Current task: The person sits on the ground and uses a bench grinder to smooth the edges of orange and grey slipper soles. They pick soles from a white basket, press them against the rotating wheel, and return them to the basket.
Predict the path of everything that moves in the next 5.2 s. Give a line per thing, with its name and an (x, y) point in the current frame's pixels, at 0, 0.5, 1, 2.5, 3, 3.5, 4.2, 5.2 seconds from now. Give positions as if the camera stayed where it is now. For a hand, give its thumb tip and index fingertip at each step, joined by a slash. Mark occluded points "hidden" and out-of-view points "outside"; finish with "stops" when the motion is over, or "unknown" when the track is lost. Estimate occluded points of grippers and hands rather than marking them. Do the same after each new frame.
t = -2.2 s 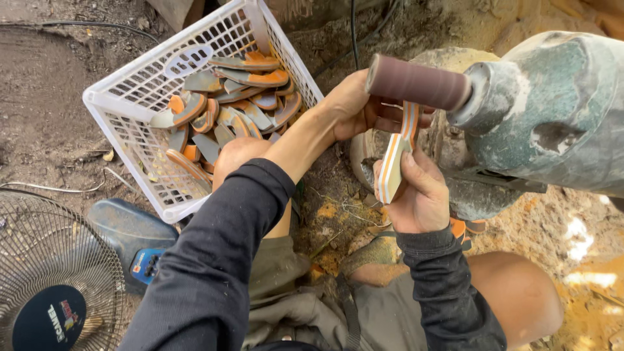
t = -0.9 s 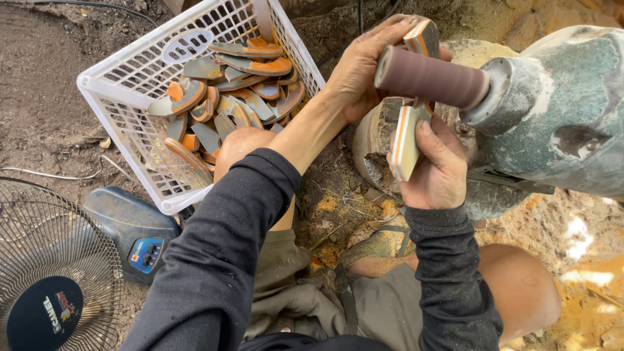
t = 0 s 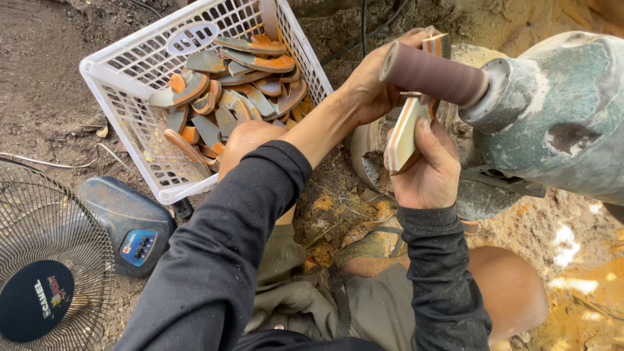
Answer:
orange and grey layered sole piece: (414, 105) (412, 146) (426, 105) (379, 168) (392, 139) (395, 133) (388, 134) (448, 66)
left hand: (413, 41)/(424, 43) (418, 84)/(431, 101) (415, 66)/(428, 50) (346, 161)/(343, 128) (399, 102)/(410, 93) (402, 95)/(412, 89) (393, 83)/(404, 72) (413, 72)/(423, 64)
right hand: (428, 127)/(414, 107) (414, 157)/(400, 138) (424, 133)/(407, 115) (432, 167)/(420, 188) (373, 156)/(375, 142) (383, 138)/(384, 130) (374, 157)/(369, 150) (387, 104)/(387, 112)

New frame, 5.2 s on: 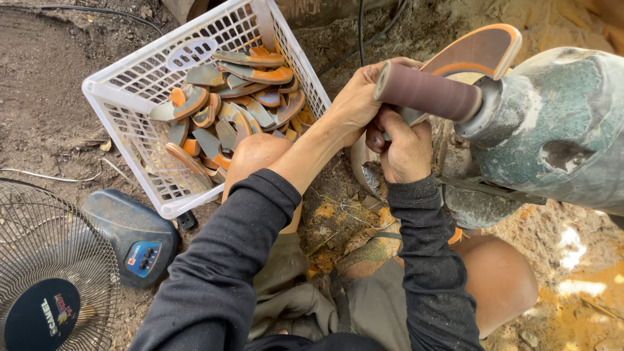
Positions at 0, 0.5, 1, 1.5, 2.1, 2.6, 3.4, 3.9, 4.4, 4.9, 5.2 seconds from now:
orange and grey layered sole piece: (447, 73) (444, 72) (426, 89) (412, 83) (420, 74) (431, 78) (397, 134) (404, 127) (413, 120) (420, 111) (421, 113)
left hand: (411, 80)/(421, 71) (406, 78)/(417, 73) (396, 98)/(407, 92) (400, 99)/(407, 103) (413, 90)/(415, 85) (407, 104)/(415, 101) (340, 86)/(350, 98) (376, 86)/(385, 74) (408, 91)/(416, 79) (411, 76)/(423, 61) (413, 79)/(421, 61)
right hand: (385, 112)/(385, 120) (383, 114)/(383, 122) (376, 133)/(379, 133) (403, 134)/(411, 109) (408, 127)/(409, 115) (396, 141)/(395, 139) (417, 167)/(414, 154) (406, 169)/(401, 147) (389, 130)/(386, 141) (393, 122)/(391, 130) (396, 121)/(392, 130)

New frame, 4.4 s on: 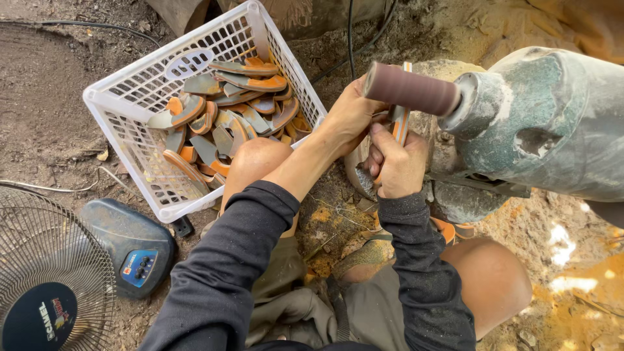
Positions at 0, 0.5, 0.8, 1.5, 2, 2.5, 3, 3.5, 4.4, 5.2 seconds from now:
orange and grey layered sole piece: (401, 121) (406, 112) (408, 113) (406, 124) (413, 113) (401, 133) (406, 131) (411, 114) (400, 169) (413, 115)
left hand: (396, 94)/(402, 83) (397, 80)/(408, 67) (399, 83)/(407, 67) (400, 99)/(403, 94) (404, 81)/(415, 71) (400, 97)/(406, 97) (399, 100)/(407, 99) (409, 86)/(414, 68) (399, 135)/(412, 120) (407, 81)/(415, 69)
right hand: (378, 130)/(376, 140) (382, 121)/(380, 129) (385, 121)/(381, 129) (386, 127)/(382, 138) (390, 116)/(387, 120) (379, 136)/(376, 148) (382, 140)/(381, 151) (387, 125)/(385, 137) (375, 178)/(374, 194) (398, 132)/(396, 135)

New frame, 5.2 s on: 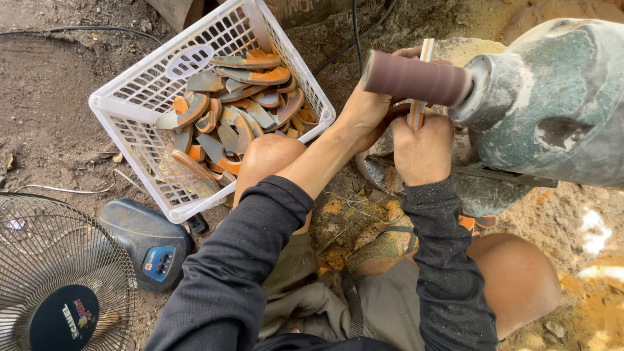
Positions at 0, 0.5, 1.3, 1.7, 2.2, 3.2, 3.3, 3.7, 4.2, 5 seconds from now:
orange and grey layered sole piece: (418, 105) (409, 160) (408, 109) (409, 130) (402, 159) (414, 113) (414, 113) (416, 115) (408, 153) (408, 155)
left hand: (410, 69)/(419, 54) (403, 131)/(422, 110) (402, 71)/(410, 52) (405, 94)/(410, 87) (396, 108)/(407, 94) (413, 72)/(420, 50) (402, 52)/(423, 46) (409, 74)/(417, 52) (411, 102)/(428, 90) (408, 105)/(427, 92)
right hand: (402, 125)/(401, 128) (387, 172)/(385, 177) (388, 108)/(385, 111) (385, 138)/(387, 137) (417, 139)/(389, 138) (425, 95)/(403, 99) (427, 93)/(403, 96) (428, 95)/(405, 99) (424, 132)/(399, 134) (426, 130)/(400, 134)

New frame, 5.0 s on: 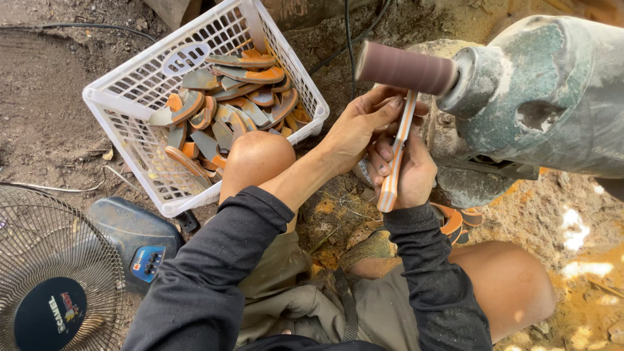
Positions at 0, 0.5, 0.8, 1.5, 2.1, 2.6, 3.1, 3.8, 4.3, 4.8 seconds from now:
orange and grey layered sole piece: (399, 148) (407, 111) (409, 104) (397, 151) (402, 133) (409, 106) (404, 140) (393, 146) (400, 112) (400, 112)
left hand: (399, 101)/(416, 89) (403, 77)/(411, 58) (403, 59)/(413, 46) (396, 114)/(409, 94) (393, 86)/(403, 89) (399, 60)/(408, 48) (392, 91)/(404, 86) (391, 102)/(399, 88) (390, 70)/(400, 58) (394, 64)/(405, 53)
right hand: (416, 125)/(392, 128) (421, 90)/(398, 90) (426, 88)/(402, 88) (415, 133)/(384, 140) (420, 114)/(406, 110) (422, 93)/(412, 86) (421, 122)/(407, 122) (399, 132)/(378, 135) (408, 99)/(391, 98) (413, 98)/(391, 101)

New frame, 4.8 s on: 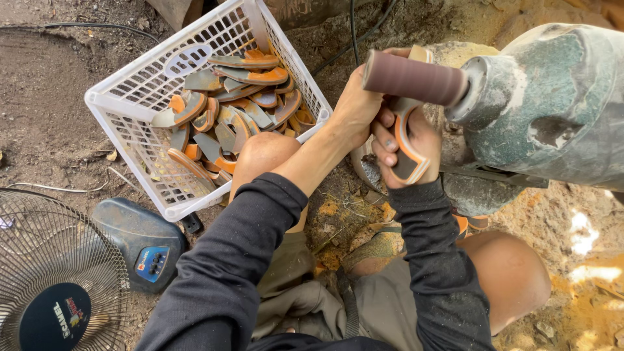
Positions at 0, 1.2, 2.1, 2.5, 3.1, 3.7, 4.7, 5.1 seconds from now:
orange and grey layered sole piece: (406, 115) (423, 211) hidden hidden hidden hidden hidden hidden
orange and grey layered sole piece: (251, 75) (243, 75) (323, 114) (405, 151) (405, 143) (407, 142) (406, 131) (412, 93)
left hand: (400, 66)/(412, 55) (275, 81)/(280, 72) (333, 115)/(323, 61) (399, 126)/(418, 109) (407, 113)/(420, 104) (410, 113)/(419, 105) (403, 91)/(409, 98) (403, 56)/(412, 65)
right hand: (419, 101)/(396, 105) (403, 231)/(407, 213) (326, 188)/(355, 138) (378, 162)/(383, 160) (377, 158)/(378, 159) (375, 157)/(374, 155) (386, 157)/(390, 151) (393, 132)/(389, 135)

